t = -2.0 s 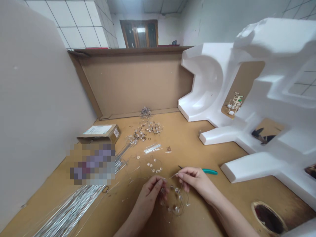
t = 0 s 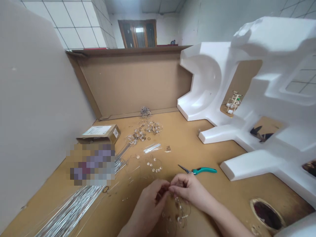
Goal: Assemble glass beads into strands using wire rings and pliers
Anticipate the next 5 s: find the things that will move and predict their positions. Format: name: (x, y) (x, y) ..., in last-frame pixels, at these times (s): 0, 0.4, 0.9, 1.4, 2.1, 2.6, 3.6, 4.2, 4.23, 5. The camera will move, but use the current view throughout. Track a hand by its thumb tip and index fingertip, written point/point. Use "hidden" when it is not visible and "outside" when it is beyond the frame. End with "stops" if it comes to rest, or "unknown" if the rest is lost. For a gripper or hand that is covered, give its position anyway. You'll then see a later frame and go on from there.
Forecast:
wire ring strand with glass beads: (177, 209) (170, 206) (169, 196) (169, 193) (170, 193) (172, 196) (169, 195) (166, 201) (166, 201) (163, 202)
left hand: (169, 191)/(174, 191) (164, 181)/(164, 186) (159, 177)/(158, 181) (161, 182)/(164, 184) (164, 186)/(170, 187) (165, 188)/(171, 188) (162, 184)/(167, 181) (161, 184)/(162, 180) (162, 186)/(163, 181) (162, 180)/(162, 187)
right hand: (169, 188)/(171, 192) (175, 195)/(174, 191) (176, 193)/(176, 197) (172, 183)/(173, 181) (174, 183)/(174, 182) (176, 185)/(176, 183) (174, 186)/(171, 183) (171, 189)/(172, 189) (171, 190)/(172, 189) (169, 190)/(169, 190)

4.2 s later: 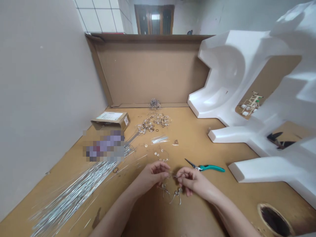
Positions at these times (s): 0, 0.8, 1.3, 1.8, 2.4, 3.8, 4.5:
left hand: (169, 174)/(170, 170) (170, 169)/(170, 175) (172, 170)/(172, 176) (170, 169)/(169, 174) (169, 168)/(170, 173) (167, 167)/(168, 172) (169, 169)/(170, 175)
right hand: (178, 179)/(178, 179) (176, 179)/(175, 179) (176, 175)/(175, 181) (177, 182)/(176, 182) (179, 172)/(175, 181) (202, 183)/(198, 166) (220, 184)/(208, 168)

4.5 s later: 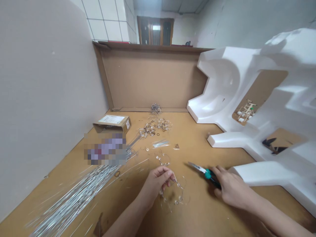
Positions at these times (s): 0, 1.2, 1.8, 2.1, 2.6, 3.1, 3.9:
green-handled needle-nose pliers: (209, 174) (209, 190) (209, 193) (210, 194) (210, 189) (212, 184) (211, 173)
wire ring strand with glass beads: (173, 194) (175, 198) (175, 198) (176, 198) (177, 195) (174, 187) (177, 189)
left hand: (173, 171)/(173, 178) (176, 177)/(178, 184) (176, 177)/(178, 184) (177, 178)/(176, 183) (175, 175)/(179, 185) (168, 167)/(172, 176) (170, 168)/(176, 178)
right hand: (221, 188)/(209, 172) (222, 199)/(212, 193) (222, 203)/(213, 203) (221, 205)/(212, 205) (221, 199)/(215, 203) (216, 190)/(211, 184) (180, 179)/(179, 184)

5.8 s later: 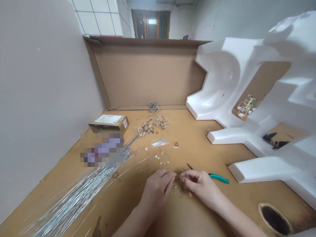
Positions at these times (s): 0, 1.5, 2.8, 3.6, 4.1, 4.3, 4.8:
green-handled needle-nose pliers: (212, 176) (212, 176) (212, 176) (209, 180) (218, 179) (215, 180) (218, 195)
wire ring strand with glass beads: (178, 185) (177, 190) (177, 201) (176, 210) stops
left hand: (172, 179)/(177, 179) (175, 178)/(181, 181) (174, 180)/(177, 188) (179, 189)/(180, 198) (178, 186)/(178, 196) (178, 187)/(178, 196) (178, 189)/(178, 199)
right hand: (182, 179)/(182, 186) (184, 183)/(181, 186) (188, 192)/(185, 191) (223, 193)/(210, 177) (236, 195)/(207, 188) (228, 205)/(204, 192) (237, 206)/(228, 201)

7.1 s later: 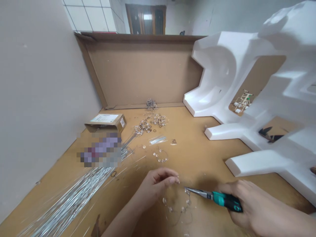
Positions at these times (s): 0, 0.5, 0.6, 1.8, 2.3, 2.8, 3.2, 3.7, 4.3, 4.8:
green-handled needle-nose pliers: (217, 197) (219, 199) (217, 202) (208, 194) (204, 194) (200, 195) (204, 194) (205, 196) (207, 191) (214, 183)
wire ring strand with glass beads: (178, 201) (180, 190) (178, 189) (176, 195) (176, 197) (176, 197) (178, 198) (181, 198) (179, 178) (183, 200)
left hand: (175, 177)/(178, 179) (172, 171)/(174, 178) (171, 170)/(172, 178) (173, 173)/(175, 184) (172, 173)/(174, 183) (172, 173)/(170, 185) (175, 174)/(172, 186) (175, 173)/(174, 188) (172, 170)/(171, 179) (177, 177)/(176, 188)
right hand: (240, 205)/(234, 208) (230, 212)/(215, 204) (227, 212)/(214, 206) (216, 202)/(210, 188) (211, 202)/(206, 185) (206, 205)/(204, 187) (211, 201)/(206, 184) (211, 205)/(207, 187) (213, 201)/(209, 185) (209, 192)/(206, 186)

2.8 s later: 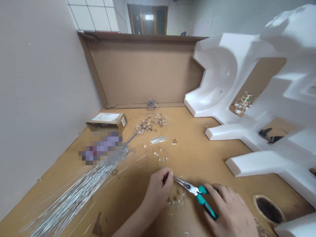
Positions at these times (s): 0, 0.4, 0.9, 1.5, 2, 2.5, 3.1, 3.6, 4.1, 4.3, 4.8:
green-handled needle-nose pliers: (201, 194) (205, 193) (205, 195) (208, 190) (215, 182) (210, 178) (206, 178) (196, 179) (201, 177) (204, 179) (198, 180)
wire ring strand with glass beads: (177, 196) (179, 196) (182, 196) (180, 177) (184, 198) (184, 190) (186, 192) (186, 202) (186, 195) (183, 196) (186, 202)
left hand: (173, 172)/(171, 183) (176, 173)/(173, 184) (176, 172)/(175, 186) (174, 169)/(172, 178) (178, 176)/(177, 187) (178, 173)/(176, 179) (181, 177)/(178, 181) (186, 183)/(183, 187) (181, 175)/(183, 183) (178, 174)/(180, 184) (183, 181)/(182, 192)
right hand: (207, 203)/(205, 186) (211, 200)/(207, 183) (211, 203)/(208, 186) (213, 200)/(210, 183) (210, 190)/(207, 185) (200, 184)/(199, 183) (195, 182)/(196, 180) (187, 184)/(188, 181) (191, 180)/(193, 178) (192, 181)/(193, 180) (189, 183)/(189, 182)

